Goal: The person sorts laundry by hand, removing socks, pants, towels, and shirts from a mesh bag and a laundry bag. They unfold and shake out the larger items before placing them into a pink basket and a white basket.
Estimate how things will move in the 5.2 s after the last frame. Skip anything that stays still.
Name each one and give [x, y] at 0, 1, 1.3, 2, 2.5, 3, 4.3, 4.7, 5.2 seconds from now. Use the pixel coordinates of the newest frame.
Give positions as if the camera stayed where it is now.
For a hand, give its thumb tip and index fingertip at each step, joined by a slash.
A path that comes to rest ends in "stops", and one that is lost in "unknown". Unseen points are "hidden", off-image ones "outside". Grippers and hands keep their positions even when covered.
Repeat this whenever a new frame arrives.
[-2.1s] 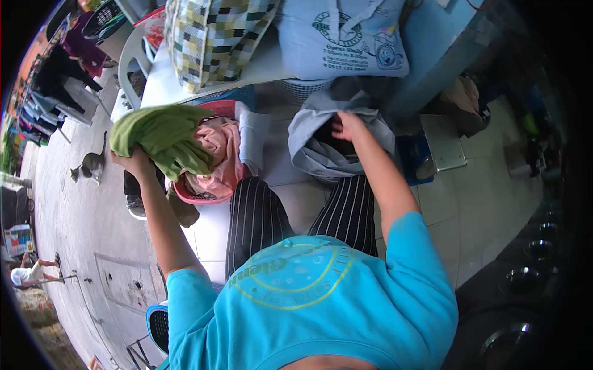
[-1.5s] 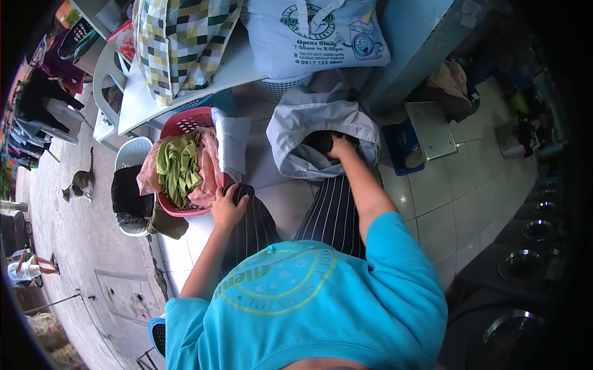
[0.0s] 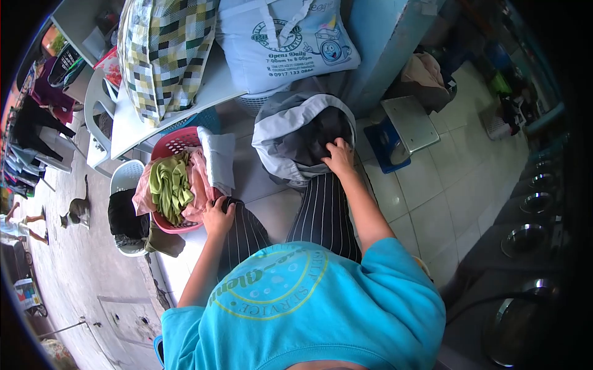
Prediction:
black and gray garment: [320, 137] [278, 170] [269, 176] [233, 172] [169, 203] [196, 191] [147, 228] [123, 222] [117, 224]
dark purple garment: hidden hidden hidden hidden hidden hidden [295, 151] [279, 142] [223, 190]
left hand: [232, 206]/[224, 197] [243, 192]/[252, 187] [236, 195]/[244, 187] [203, 204]/[201, 183] [112, 229]/[119, 210] [177, 219]/[151, 207] [173, 234]/[169, 224] [104, 224]/[99, 225] [215, 197]/[217, 186]
right hand: [326, 159]/[329, 147] [280, 170]/[294, 155] [283, 166]/[287, 157] [252, 204]/[242, 164] [262, 161]/[261, 149] [190, 233]/[173, 207] [306, 144]/[307, 144] [317, 130]/[300, 129] [263, 158]/[251, 161]

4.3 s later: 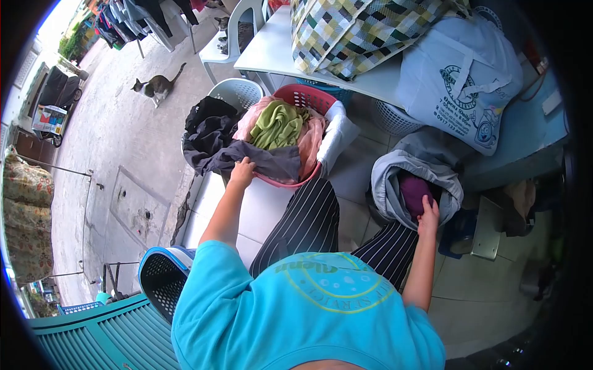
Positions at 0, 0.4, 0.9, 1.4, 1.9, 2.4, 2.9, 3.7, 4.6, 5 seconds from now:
black and gray garment: [232, 153] [213, 130] [202, 127] stops
dark purple garment: [415, 192] [429, 186] [378, 197] [386, 201] [245, 105] [231, 123] stops
navy garment with light blue trim: hidden hidden hidden hidden hidden hidden [459, 202] [346, 185] [345, 178] [309, 191]
left hand: [252, 175]/[254, 163] [194, 120]/[187, 118] [352, 189]/[357, 180] [305, 164]/[321, 151] [159, 96]/[173, 82] [309, 190]/[302, 174] [333, 209]/[322, 182] [330, 191]/[325, 171] [220, 153]/[237, 148] [165, 159]/[183, 146]
right hand: [427, 194]/[426, 193] [459, 201]/[447, 188] [417, 192]/[406, 186] [437, 188]/[429, 185] [413, 185]/[416, 184] [412, 189]/[417, 191] [478, 218]/[477, 206] [348, 239]/[363, 200] [415, 190]/[429, 175] [405, 166]/[410, 163]

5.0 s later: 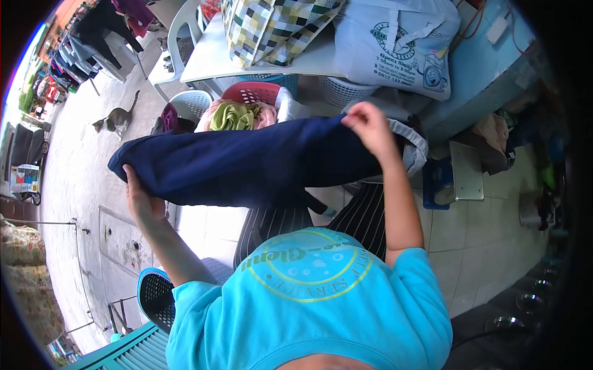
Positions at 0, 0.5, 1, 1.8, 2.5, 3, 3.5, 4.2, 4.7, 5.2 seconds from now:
navy garment with light blue trim: [255, 165] [223, 165] [259, 165] [332, 156] [252, 107] [288, 70] [270, 226] stops
olive sock: [200, 179] [200, 179] [200, 179] [199, 178] [175, 147] stops
plum purple garment: hidden hidden hidden hidden hidden hidden [360, 149] [351, 144] [331, 138] [259, 127]
left hand: [125, 168]/[139, 155] [141, 193]/[148, 180] [274, 208]/[222, 163] [188, 174]/[189, 173] [211, 133]/[201, 114] [178, 106]/[159, 92] [269, 167]/[262, 154] [298, 154]/[302, 143] [275, 110]/[283, 110] [228, 79]/[253, 72]
right hand: [344, 120]/[350, 116] [280, 151]/[279, 137] [264, 156]/[256, 139] [366, 135]/[348, 124] unknown

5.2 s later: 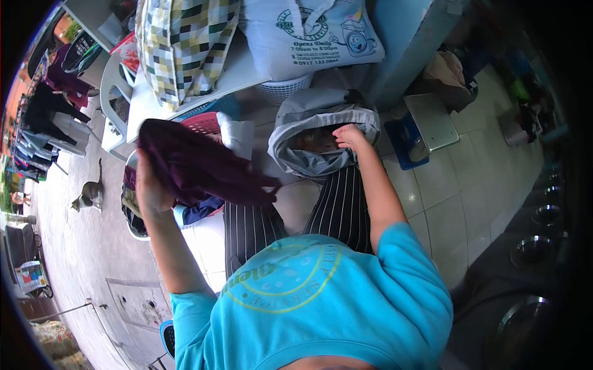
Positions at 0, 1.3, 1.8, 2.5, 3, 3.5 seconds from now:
plum purple garment: [199, 166] [190, 182] stops
dark navy shirt: hidden [341, 142] [313, 143] [281, 103] [270, 103] [296, 88]
left hand: [137, 150]/[160, 130] [280, 204]/[260, 177] [264, 164]/[261, 153] [171, 93]/[172, 94] [157, 116]/[145, 88] [162, 114]/[163, 113]
right hand: [334, 133]/[333, 133] [398, 128]/[377, 124] [393, 108]/[369, 104] outside unknown

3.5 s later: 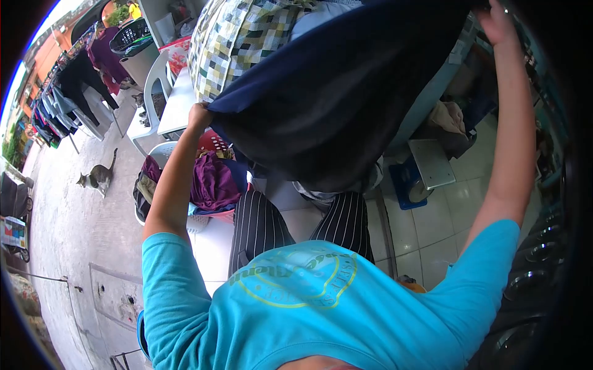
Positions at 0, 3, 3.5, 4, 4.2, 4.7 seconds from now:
dark navy shirt: [334, 97] hidden hidden [228, 140] [252, 169] [271, 169]

